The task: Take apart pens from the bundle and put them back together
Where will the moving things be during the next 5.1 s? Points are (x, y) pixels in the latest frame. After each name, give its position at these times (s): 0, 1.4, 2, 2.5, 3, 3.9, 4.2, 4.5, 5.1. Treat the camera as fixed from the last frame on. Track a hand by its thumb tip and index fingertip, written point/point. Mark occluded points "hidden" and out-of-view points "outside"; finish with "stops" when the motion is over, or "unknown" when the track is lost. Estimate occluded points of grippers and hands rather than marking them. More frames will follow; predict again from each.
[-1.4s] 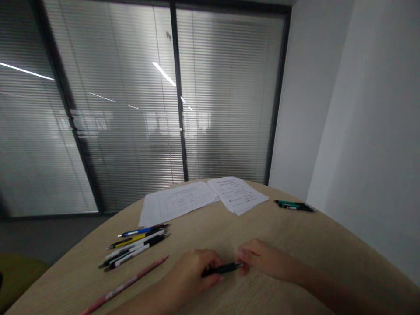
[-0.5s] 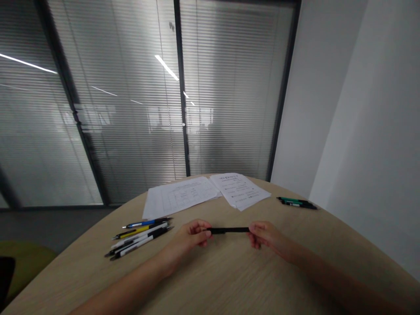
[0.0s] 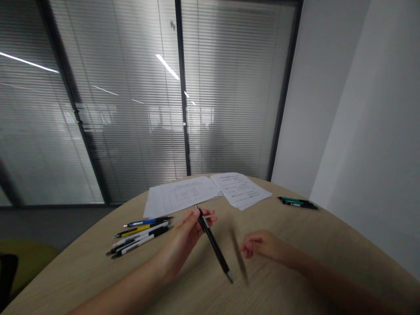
black pen barrel: (213, 241) (187, 246) (213, 237) (228, 233) (229, 240) (229, 245) (229, 235) (228, 236) (226, 239)
metal pen tip cone: (230, 278) (199, 281) (236, 256) hidden hidden hidden hidden hidden hidden
black rubber grip sleeve: (224, 265) (195, 266) (229, 250) (245, 229) (247, 232) (246, 235) (245, 230) stops
left hand: (203, 212)/(208, 214) (183, 205)/(181, 224) (207, 229)/(203, 224) (221, 240)/(221, 240) (218, 250)/(216, 259) (219, 254)/(216, 266) (216, 237)/(219, 248) (220, 245)/(216, 244) (218, 247)/(214, 235)
right hand: (245, 244)/(244, 256) (245, 235)/(246, 248) (233, 258)/(238, 270) (252, 221)/(253, 238) (252, 220)/(258, 239) (250, 223)/(257, 242) (251, 223)/(253, 239) stops

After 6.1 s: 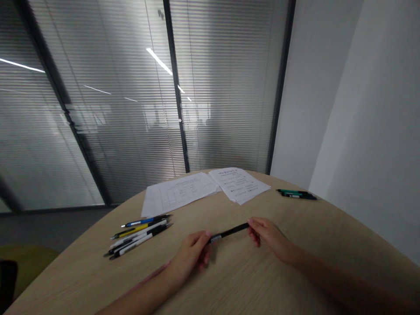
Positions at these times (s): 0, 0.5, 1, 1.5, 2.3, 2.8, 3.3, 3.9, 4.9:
black pen barrel: (224, 234) (224, 232) (226, 232) (219, 227) (217, 225) (219, 226) (221, 229) (214, 222) (236, 261)
metal pen tip cone: hidden hidden hidden (250, 218) hidden hidden hidden (262, 217) (262, 217)
thin ink refill: hidden hidden hidden hidden hidden hidden hidden (250, 209) (234, 238)
black rubber grip sleeve: (242, 227) (243, 226) (244, 226) (237, 221) (235, 218) (237, 221) (239, 226) (231, 214) (258, 268)
left hand: (213, 231)/(214, 247) (211, 229)/(213, 251) (215, 234)/(213, 244) (207, 225)/(209, 240) (206, 223)/(208, 238) (207, 225)/(209, 239) (209, 227)/(210, 241) (203, 222)/(206, 236) (221, 250)/(220, 263)
right hand: (246, 219)/(249, 235) (248, 218)/(250, 234) (249, 217)/(251, 234) (250, 216)/(251, 227) (264, 214)/(260, 220) (261, 216)/(251, 211) (252, 225)/(247, 227) (265, 206)/(262, 209) (251, 233)/(248, 237)

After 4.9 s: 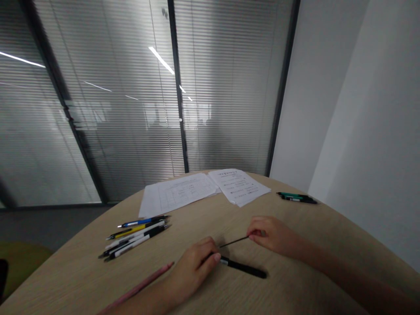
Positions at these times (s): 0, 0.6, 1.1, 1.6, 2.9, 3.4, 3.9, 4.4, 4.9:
black pen barrel: (235, 265) (228, 248) (228, 248) (228, 249) (223, 238) (222, 234) (223, 235) (223, 232) (224, 236)
thin ink refill: (234, 242) (225, 233) (225, 234) (226, 234) (240, 221) stops
black rubber grip sleeve: (257, 273) (249, 250) (250, 250) (249, 252) (243, 236) (240, 233) (245, 233) (255, 217) (257, 215)
left hand: (220, 254)/(219, 267) (213, 239)/(209, 255) (213, 239)/(210, 256) (214, 240)/(211, 257) (209, 233)/(211, 240) (211, 234)/(210, 241) stops
right hand: (251, 236)/(248, 240) (270, 214)/(266, 215) (268, 216)/(264, 217) (269, 211)/(265, 211) (257, 223)/(256, 225) (251, 221)/(249, 227) (249, 235)/(246, 235) (257, 219)/(255, 218) (261, 217)/(257, 216)

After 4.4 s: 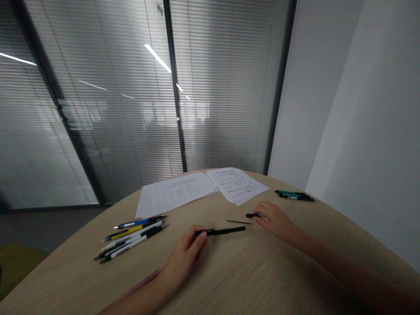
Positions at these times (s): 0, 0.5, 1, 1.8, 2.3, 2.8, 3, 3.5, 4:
black pen barrel: (220, 232) (222, 236) (222, 237) (211, 233) (214, 232) (214, 217) (224, 227) (225, 236) (229, 237)
small white plastic pen insert: hidden hidden hidden (254, 250) (254, 250) (253, 241) (253, 237) (255, 230) (255, 229)
left hand: (208, 233)/(207, 239) (209, 236)/(209, 239) (210, 236)/(209, 239) (201, 221)/(202, 225) (203, 223)/(204, 227) (204, 229)/(203, 225) (207, 234)/(209, 232) (206, 237)/(208, 235) (212, 244)/(212, 240)
right hand: (255, 217)/(254, 217) (259, 216)/(255, 214) (263, 217)/(255, 217) (256, 216)/(253, 216) (272, 242)/(262, 241) (272, 253)/(268, 261) (260, 238)/(256, 241) (263, 228)/(259, 232) (258, 227)/(253, 233)

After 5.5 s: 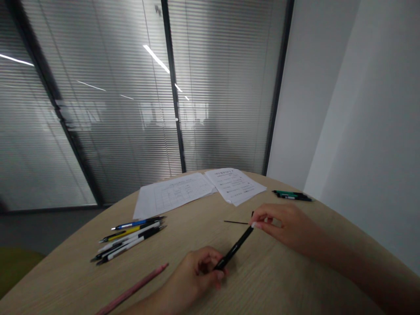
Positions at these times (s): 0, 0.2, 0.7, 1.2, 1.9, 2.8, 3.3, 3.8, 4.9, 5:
black pen barrel: (234, 249) (233, 247) (224, 238) (214, 246) (211, 236) (210, 233) (212, 234) (218, 236) stops
thin ink refill: (235, 222) (235, 222) (235, 222) (235, 222) (236, 243) (246, 229) (245, 229) (241, 233) (236, 226) (237, 224)
left hand: (230, 276)/(227, 272) (224, 270)/(226, 268) (222, 261)/(221, 260) (218, 259)/(221, 255) (201, 244)/(206, 240) (195, 237)/(201, 234) (195, 238)/(202, 237) (199, 243)/(206, 241) (202, 247)/(210, 242) (202, 247)/(209, 241)
right hand: (256, 223)/(252, 227) (255, 225)/(251, 229) (252, 218)/(244, 215) (252, 221)/(248, 225) (244, 234)/(246, 239) (267, 224)/(263, 231) (265, 223)/(263, 231) (257, 226)/(259, 233) (253, 215)/(247, 211) (257, 213)/(250, 208)

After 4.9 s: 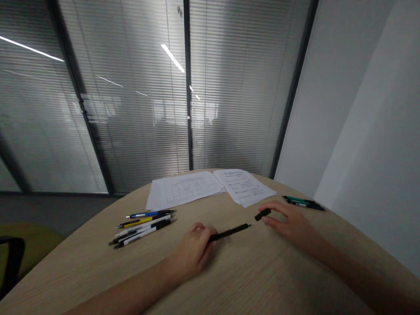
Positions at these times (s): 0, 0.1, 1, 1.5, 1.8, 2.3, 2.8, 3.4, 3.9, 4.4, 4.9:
black pen barrel: (226, 234) (226, 233) (230, 240) (227, 238) (232, 250) (228, 233) (230, 236) (229, 234) (230, 236) (229, 237) (231, 241)
metal pen tip cone: (267, 223) (267, 223) (267, 223) (267, 223) (267, 223) (267, 223) (264, 222) (261, 221) (255, 228) (255, 229) hidden
black rubber grip sleeve: (262, 214) (268, 213) (261, 231) (259, 228) (254, 246) (245, 227) (248, 232) (245, 227) (247, 230) (246, 232) (249, 238)
left hand: (211, 243)/(219, 239) (210, 242)/(217, 238) (215, 245)/(219, 243) (212, 246)/(219, 242) (216, 256)/(224, 253) (214, 241)/(221, 234) (215, 243)/(221, 239) (214, 243)/(221, 237) (215, 245)/(222, 239) (215, 245)/(221, 240) (213, 247)/(222, 244)
right hand: (264, 217)/(257, 212) (269, 215)/(262, 210) (263, 232)/(256, 231) (261, 232)/(255, 228) (251, 253)/(247, 249) (268, 206)/(260, 197) (269, 227)/(265, 230) (260, 225)/(259, 222) (258, 229)/(254, 228) (256, 230)/(253, 231) (253, 227)/(264, 247)

